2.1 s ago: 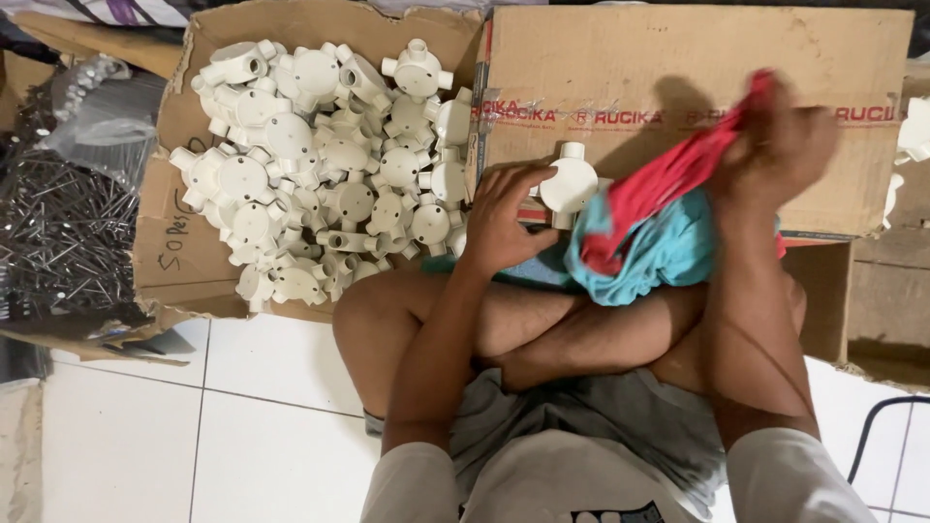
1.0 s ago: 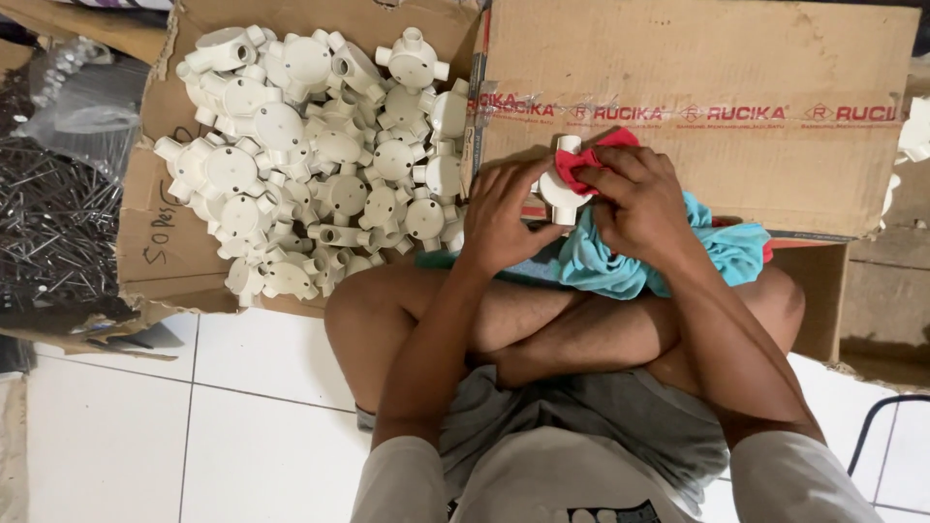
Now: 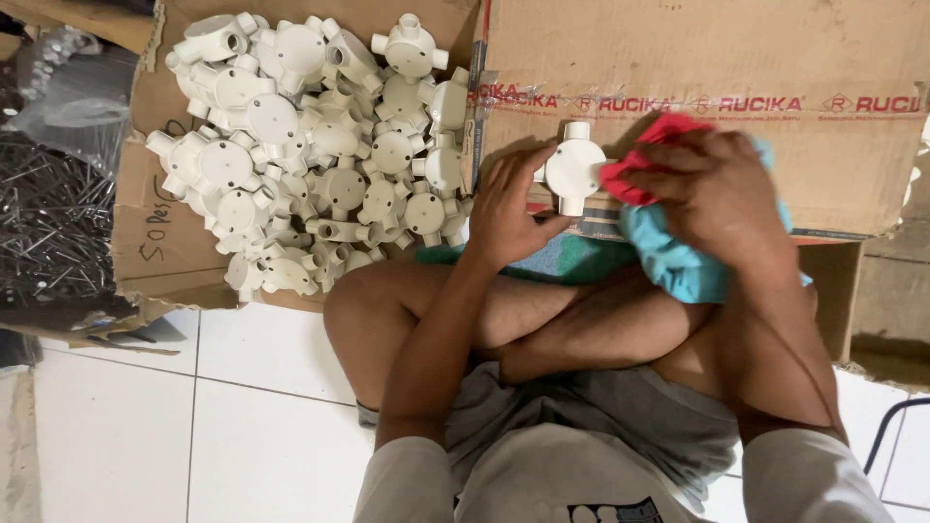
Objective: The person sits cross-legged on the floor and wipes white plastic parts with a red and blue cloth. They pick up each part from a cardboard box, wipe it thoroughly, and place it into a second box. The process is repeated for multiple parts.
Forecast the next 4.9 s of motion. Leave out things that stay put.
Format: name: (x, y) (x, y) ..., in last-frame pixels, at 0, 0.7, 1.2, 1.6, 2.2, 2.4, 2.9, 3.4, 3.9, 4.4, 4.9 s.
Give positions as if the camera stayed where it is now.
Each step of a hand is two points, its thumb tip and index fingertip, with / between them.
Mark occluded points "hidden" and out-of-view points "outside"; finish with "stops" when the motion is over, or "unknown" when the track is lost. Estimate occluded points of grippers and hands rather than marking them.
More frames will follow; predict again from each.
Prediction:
white plastic junction box: (574, 169) (569, 169) (569, 164) (573, 165) (571, 164) (569, 163) (569, 162) (571, 166) (554, 173) (566, 158) (571, 159)
red and blue cloth: (689, 206) (683, 190) (686, 192) (690, 192) (710, 180) (700, 187) (704, 182) (703, 182) (697, 181) (718, 187) (717, 187)
left hand: (568, 214)/(553, 149) (579, 216)/(557, 143) (570, 203)/(547, 142) (571, 208)/(551, 145) (574, 205)/(549, 141) (566, 207)/(547, 144) (574, 207)/(548, 141) (568, 208)/(547, 142) (559, 209)/(543, 140) (574, 203)/(532, 136) (578, 210)/(558, 146)
right hand: (655, 205)/(627, 177) (563, 220)/(578, 153) (579, 206)/(587, 171) (634, 161)/(630, 147) (617, 170)/(606, 144) (575, 221)/(572, 195) (595, 194)/(593, 173) (572, 193)/(575, 145) (543, 209)/(547, 149) (587, 194)/(596, 145) (596, 199)/(591, 149)

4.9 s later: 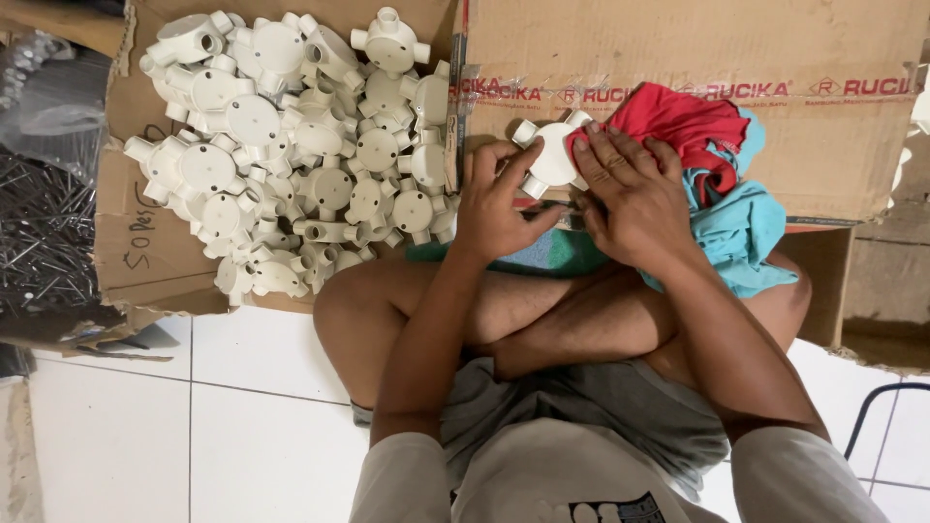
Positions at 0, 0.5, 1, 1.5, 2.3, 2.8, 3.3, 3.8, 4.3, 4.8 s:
white plastic junction box: (555, 153) (556, 159) (546, 153) (546, 152) (570, 167) (566, 172) (557, 172) (555, 173) (563, 167) (552, 161)
left hand: (565, 204)/(541, 141) (567, 215)/(543, 140) (560, 204)/(529, 136) (554, 198)/(525, 136) (545, 186)/(533, 144) (564, 225)/(557, 138) (561, 232)/(541, 132) (561, 213)/(530, 119) (561, 219)/(539, 136) (558, 205)/(536, 137)
right hand: (582, 193)/(574, 143) (591, 172)/(587, 147) (574, 195)/(571, 163) (627, 166)/(615, 148) (588, 173)/(607, 130) (595, 168)/(575, 156) (559, 193)/(568, 140) (535, 211)/(551, 136) (573, 212)/(573, 199) (561, 211)/(564, 189)

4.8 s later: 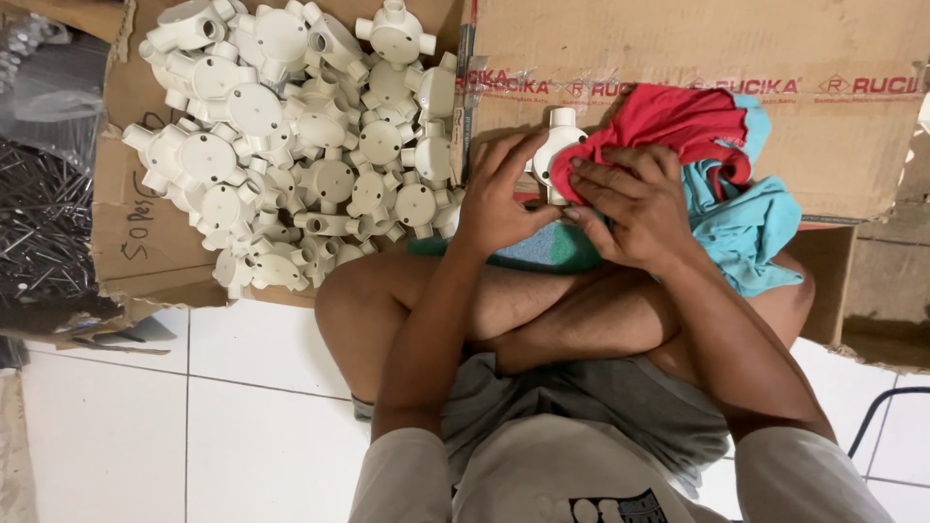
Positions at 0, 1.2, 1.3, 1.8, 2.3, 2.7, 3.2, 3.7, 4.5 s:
left hand: (566, 202)/(546, 133) (573, 197)/(544, 134) (573, 204)/(548, 131) (580, 216)/(543, 147) (568, 224)/(552, 138) (568, 227)/(541, 130) (561, 215)/(547, 134) (560, 208)/(542, 140) (560, 219)/(539, 137)
right hand: (570, 207)/(573, 186) (581, 193)/(576, 175) (591, 175)/(587, 155) (585, 177)/(585, 165) (578, 192)/(580, 169) (549, 227)/(547, 186) (584, 217)/(586, 176) (550, 199)/(559, 144) (548, 187)/(553, 135)

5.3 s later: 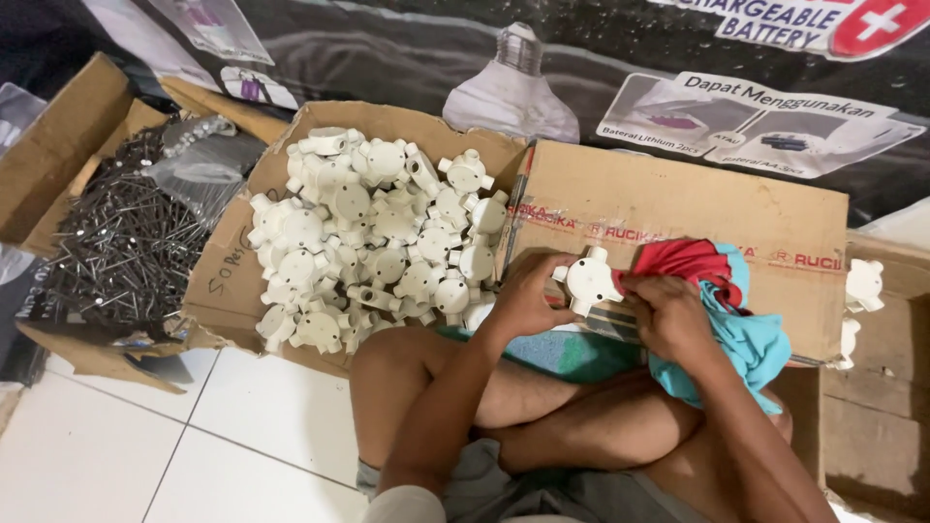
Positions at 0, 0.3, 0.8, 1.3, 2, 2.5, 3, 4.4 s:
red and blue cloth: (715, 312) (715, 309) (703, 306) (693, 298) (691, 306) (703, 308) (692, 299) (691, 295)
left hand: (579, 317)/(573, 254) (577, 314)/(574, 253) (580, 313)/(586, 255) (595, 312)/(577, 253) (580, 297)/(571, 256) (574, 317)/(575, 260) stops
right hand: (631, 296)/(617, 279) (629, 301)/(618, 298) (611, 302)/(603, 299) (592, 300)/(590, 289) (595, 310)/(594, 309) (612, 307)/(625, 283) (600, 304)/(598, 296) (606, 303)/(618, 281)

